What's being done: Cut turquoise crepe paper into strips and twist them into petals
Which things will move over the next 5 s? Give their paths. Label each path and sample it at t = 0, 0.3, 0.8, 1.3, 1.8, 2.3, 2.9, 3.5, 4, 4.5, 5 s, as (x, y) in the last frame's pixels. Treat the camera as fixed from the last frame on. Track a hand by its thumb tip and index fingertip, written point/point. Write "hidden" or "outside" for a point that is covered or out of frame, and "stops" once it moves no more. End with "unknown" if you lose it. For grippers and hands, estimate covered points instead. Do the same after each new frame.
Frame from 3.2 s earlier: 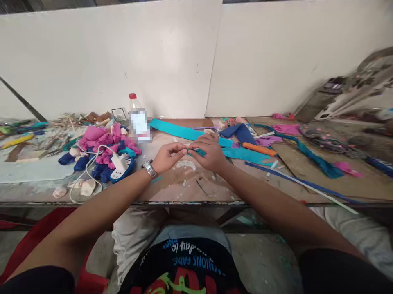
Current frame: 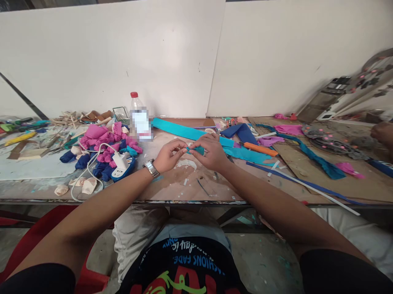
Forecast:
left hand: (189, 150)/(188, 150) (189, 150)/(190, 151) (188, 150)/(191, 151) (188, 151)/(194, 149) (190, 152)/(197, 150) (191, 153)/(190, 146) (189, 149)/(187, 152) (187, 146)/(184, 150) (190, 155)/(187, 156) stops

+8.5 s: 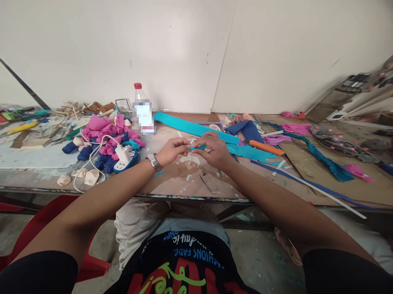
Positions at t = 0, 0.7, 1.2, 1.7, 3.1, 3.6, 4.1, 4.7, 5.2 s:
right hand: (192, 151)/(194, 149) (192, 151)/(194, 148) (195, 144)/(199, 143) (195, 144)/(198, 144) (191, 148)/(194, 147) (191, 151)/(196, 148) (192, 150)/(196, 147) stops

